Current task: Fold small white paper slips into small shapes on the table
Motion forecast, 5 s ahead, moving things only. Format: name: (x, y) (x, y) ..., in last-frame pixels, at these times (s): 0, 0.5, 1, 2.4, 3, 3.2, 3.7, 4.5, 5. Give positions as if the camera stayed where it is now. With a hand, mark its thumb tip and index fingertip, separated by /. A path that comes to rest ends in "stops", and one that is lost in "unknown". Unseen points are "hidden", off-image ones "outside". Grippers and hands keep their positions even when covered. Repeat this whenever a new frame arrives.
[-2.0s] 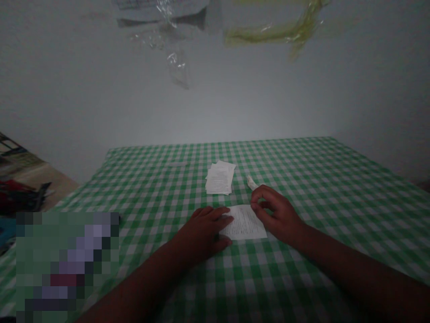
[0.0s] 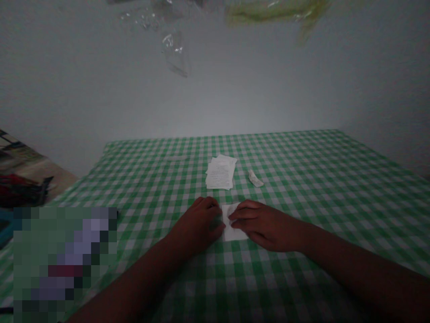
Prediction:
left hand: (223, 225)/(224, 217) (223, 226)/(224, 218) (223, 228)/(225, 218) (225, 230)/(228, 213) (224, 228)/(227, 214) (224, 228)/(227, 214) (226, 230)/(227, 215) (226, 230)/(227, 215) (226, 234)/(227, 215)
right hand: (247, 233)/(230, 230) (246, 234)/(231, 231) (245, 235)/(230, 232) (246, 215)/(241, 217) (242, 212)/(238, 211) (244, 221)/(237, 212) (246, 235)/(237, 213) (246, 218)/(238, 212) (246, 216)/(237, 211)

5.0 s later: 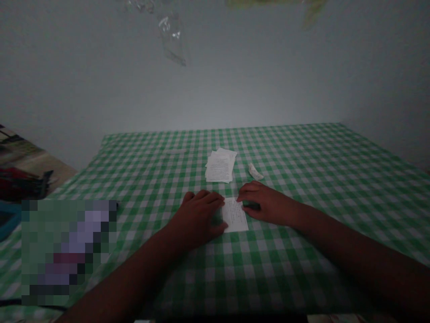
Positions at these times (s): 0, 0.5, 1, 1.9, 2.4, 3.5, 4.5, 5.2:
left hand: (225, 226)/(226, 207) (227, 225)/(227, 205) (228, 223)/(227, 205) (233, 224)/(235, 208) (233, 228)/(235, 209) (234, 228)/(237, 208) (234, 227)/(239, 204) (234, 227)/(240, 204)
right hand: (245, 209)/(236, 204) (245, 210)/(236, 204) (242, 199)/(234, 197) (243, 197)/(239, 197) (251, 228)/(240, 205) (243, 194)/(248, 193) (247, 213)/(249, 218) (246, 216)/(245, 220)

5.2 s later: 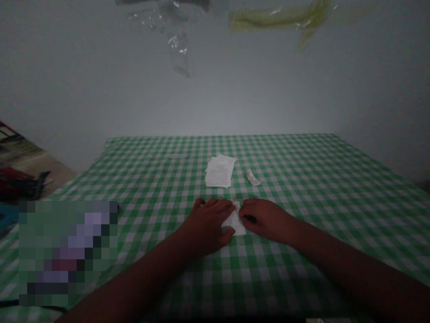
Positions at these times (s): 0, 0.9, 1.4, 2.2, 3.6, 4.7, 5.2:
left hand: (232, 231)/(238, 209) (232, 231)/(239, 208) (232, 232)/(239, 208) (241, 233)/(239, 208) (240, 235)/(236, 204) (239, 235)/(236, 204) (240, 235)/(233, 197)
right hand: (243, 220)/(242, 224) (244, 220)/(246, 225) (250, 231)/(251, 239) (243, 219)/(240, 210) (244, 223)/(242, 209) (242, 198)/(242, 199) (243, 208)/(242, 205)

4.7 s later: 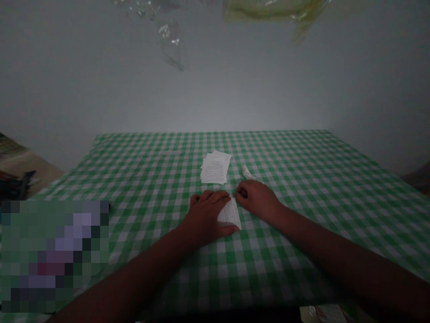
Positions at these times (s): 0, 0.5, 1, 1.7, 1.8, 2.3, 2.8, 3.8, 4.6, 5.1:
left hand: (235, 231)/(232, 200) (236, 231)/(229, 194) (232, 221)/(229, 199) (226, 223)/(230, 212) (225, 223)/(229, 213) (226, 223)/(230, 212) (227, 223)/(230, 213) (228, 215)/(231, 213) (233, 216)/(235, 213) (229, 219)/(233, 217)
right hand: (237, 195)/(238, 195) (239, 205)/(237, 202) (235, 214)/(234, 214) (241, 217)/(234, 220) (241, 217)/(235, 221) (239, 213)/(233, 215) (239, 215)/(233, 218) (237, 224)/(231, 214) (236, 214)/(233, 214) (240, 218)/(237, 218)

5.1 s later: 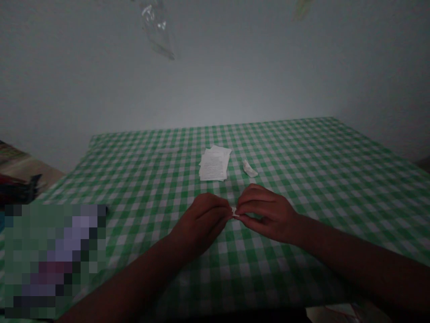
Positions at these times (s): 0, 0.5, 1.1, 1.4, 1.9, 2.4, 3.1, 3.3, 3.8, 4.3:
left hand: (229, 219)/(233, 216) (229, 221)/(232, 218) (229, 220)/(234, 219) (229, 221)/(232, 219) (229, 219)/(234, 219) (229, 219)/(232, 218) (228, 226)/(229, 227) (226, 228)/(230, 230) (216, 229)/(232, 232) (213, 229)/(227, 232)
right hand: (240, 218)/(237, 218) (241, 220)/(236, 221) (241, 220)/(235, 221) (241, 220)/(235, 220) (240, 219)/(235, 219) (239, 219)/(236, 222) (238, 221)/(236, 223) (240, 222)/(236, 225) (241, 223)/(234, 226) (240, 229)/(234, 232)

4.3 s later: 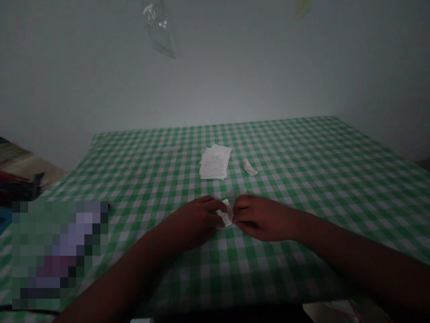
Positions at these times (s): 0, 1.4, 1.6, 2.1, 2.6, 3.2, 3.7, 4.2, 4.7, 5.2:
left hand: (213, 227)/(227, 230) (206, 231)/(222, 230) (217, 224)/(222, 219) (217, 220)/(223, 214) (219, 219)/(223, 214) (221, 218)/(225, 209) (220, 217)/(223, 207) (218, 217)/(223, 209) (219, 224)/(228, 213) (221, 226)/(227, 215)
right hand: (240, 227)/(234, 230) (234, 226)/(222, 222) (234, 228)/(223, 223) (234, 227)/(222, 222) (234, 228)/(224, 221) (234, 227)/(223, 219) (234, 227)/(224, 219) (234, 227)/(224, 218) (234, 227)/(224, 218) (231, 215)/(230, 211)

